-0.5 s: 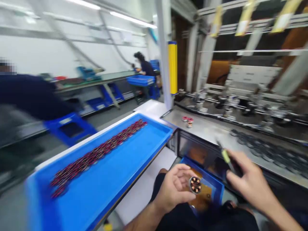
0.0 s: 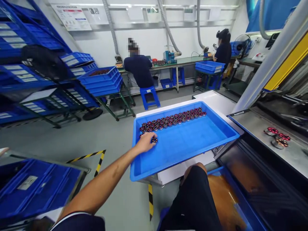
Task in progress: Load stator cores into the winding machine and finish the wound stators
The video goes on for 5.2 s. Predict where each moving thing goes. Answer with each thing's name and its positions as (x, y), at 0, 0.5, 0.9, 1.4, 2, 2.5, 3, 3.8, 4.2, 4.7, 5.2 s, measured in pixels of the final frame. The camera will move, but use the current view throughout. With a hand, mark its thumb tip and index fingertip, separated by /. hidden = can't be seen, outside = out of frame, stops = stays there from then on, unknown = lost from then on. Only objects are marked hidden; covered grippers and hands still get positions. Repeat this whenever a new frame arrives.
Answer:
copper-wound stator: (154, 139) (148, 133) hidden hidden hidden hidden hidden hidden hidden hidden hidden
red-wound stator: (271, 132) (271, 132) (271, 132) (271, 134) (277, 176) outside outside outside outside outside outside
left hand: (155, 144)/(157, 139) (147, 136)/(149, 133) (221, 125)/(224, 118) (296, 138)/(293, 135) outside unknown

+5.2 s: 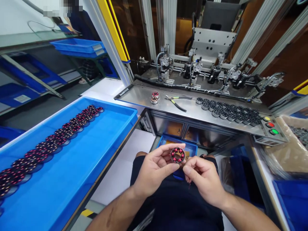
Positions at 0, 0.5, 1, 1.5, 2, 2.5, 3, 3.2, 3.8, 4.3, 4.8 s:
red-wound stator: (178, 155) (179, 163) (178, 165) (177, 166) (172, 162) (176, 165) (174, 167) (174, 167) (178, 172) (180, 171) (180, 166)
left hand: (180, 166)/(179, 147) (180, 170)/(180, 154) (180, 170)/(182, 156) (178, 172)/(180, 158) (178, 171)/(175, 153) (179, 174)/(179, 156) (178, 177)/(180, 159) (177, 174)/(178, 157) (183, 188)/(187, 167) (188, 183)/(183, 161) (184, 188)/(181, 151)
right hand: (183, 166)/(187, 177) (187, 165)/(189, 169) (186, 162)/(187, 166) (187, 158)/(187, 162) (183, 168)/(184, 168) (189, 164)/(189, 171) (187, 170)/(184, 171) (187, 177)/(183, 178) (183, 191)/(179, 183) (195, 178)/(192, 175) (193, 167)/(189, 170)

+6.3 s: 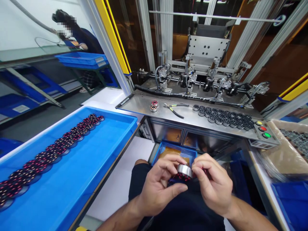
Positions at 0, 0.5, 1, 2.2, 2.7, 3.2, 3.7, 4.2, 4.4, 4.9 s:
red-wound stator: (184, 173) (184, 172) (183, 169) (184, 179) (186, 171) (188, 168) (188, 172) (188, 167) (184, 159) (183, 161)
left hand: (185, 189)/(176, 174) (184, 177)/(186, 170) (184, 183)/(182, 167) (183, 203)/(171, 166) (186, 194)/(180, 166) (188, 181)/(193, 165) (184, 168)/(200, 178) (185, 172)/(197, 162) (185, 171)/(188, 152) (183, 173)/(190, 155)
right hand: (195, 167)/(193, 174) (197, 178)/(193, 177) (194, 173)/(191, 173) (194, 171)/(190, 176) (202, 169)/(199, 171) (205, 169)/(202, 175) (202, 171)/(199, 176) (203, 162)/(201, 168) (201, 162)/(201, 169) (197, 166)/(187, 173)

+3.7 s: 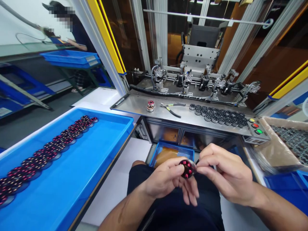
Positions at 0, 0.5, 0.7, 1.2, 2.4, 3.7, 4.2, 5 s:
green-handled cutting pliers: (170, 108) (170, 108) (170, 108) (170, 108) (170, 108) (170, 108) (168, 109) (186, 154)
red-wound stator: (187, 169) (187, 164) (183, 157) (182, 159) (186, 162) (172, 170) (145, 157) (149, 156)
left hand: (183, 165)/(198, 175) (184, 169)/(195, 159) (184, 169)/(186, 150) (182, 170)/(188, 153) (189, 174)/(186, 155) (171, 179)/(176, 166) (144, 160)/(145, 149) (149, 159)/(150, 148)
right hand: (200, 167)/(198, 172) (201, 158)/(200, 164) (199, 159)/(200, 165) (196, 163)/(186, 170) (196, 166)/(198, 171) (181, 173)/(181, 176) (169, 114)/(170, 103) (187, 162)/(181, 150)

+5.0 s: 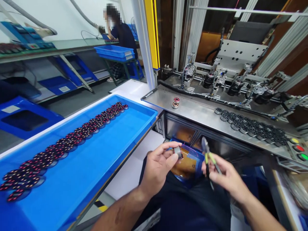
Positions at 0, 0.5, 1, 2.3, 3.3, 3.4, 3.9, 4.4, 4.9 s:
green-handled cutting pliers: (210, 160) (207, 188) (207, 188) (206, 186) (220, 192) (220, 195) (215, 195) (216, 194) (215, 191)
red-wound stator: (177, 153) (191, 161) (192, 161) (191, 163) (192, 166) stops
left hand: (177, 155)/(178, 145) (193, 168)/(193, 153) (194, 169)/(194, 154) (189, 169)/(193, 162) (189, 174)/(194, 163) stops
right hand: (210, 169)/(204, 155) (206, 203)/(202, 175) (207, 200)/(200, 175) (207, 197)/(202, 170) (223, 212)/(215, 179) (226, 221)/(221, 185) (224, 226)/(218, 187) (223, 217)/(219, 183) (217, 209)/(204, 180)

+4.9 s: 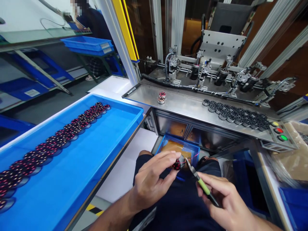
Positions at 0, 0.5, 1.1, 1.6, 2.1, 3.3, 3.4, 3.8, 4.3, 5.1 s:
green-handled cutting pliers: (202, 184) (209, 177) (197, 168) hidden hidden (185, 105) stops
red-wound stator: (179, 163) (166, 163) (162, 166) (41, 182) (10, 190) hidden hidden hidden hidden hidden
copper-wound stator: (161, 100) (161, 100) (161, 100) (161, 100) (161, 100) (162, 100) (160, 100) (153, 102) (139, 109) (173, 163)
left hand: (175, 170)/(178, 160) (157, 167)/(167, 146) (156, 175)/(162, 149) (54, 185)/(50, 174) (19, 191)/(9, 183) (163, 105)/(160, 93) (164, 104)/(160, 93) (160, 104)/(150, 94) (147, 112)/(132, 103) (176, 173)/(164, 148)
right hand: (205, 201)/(191, 175) (213, 194)/(204, 170) (202, 175)/(195, 155) unknown

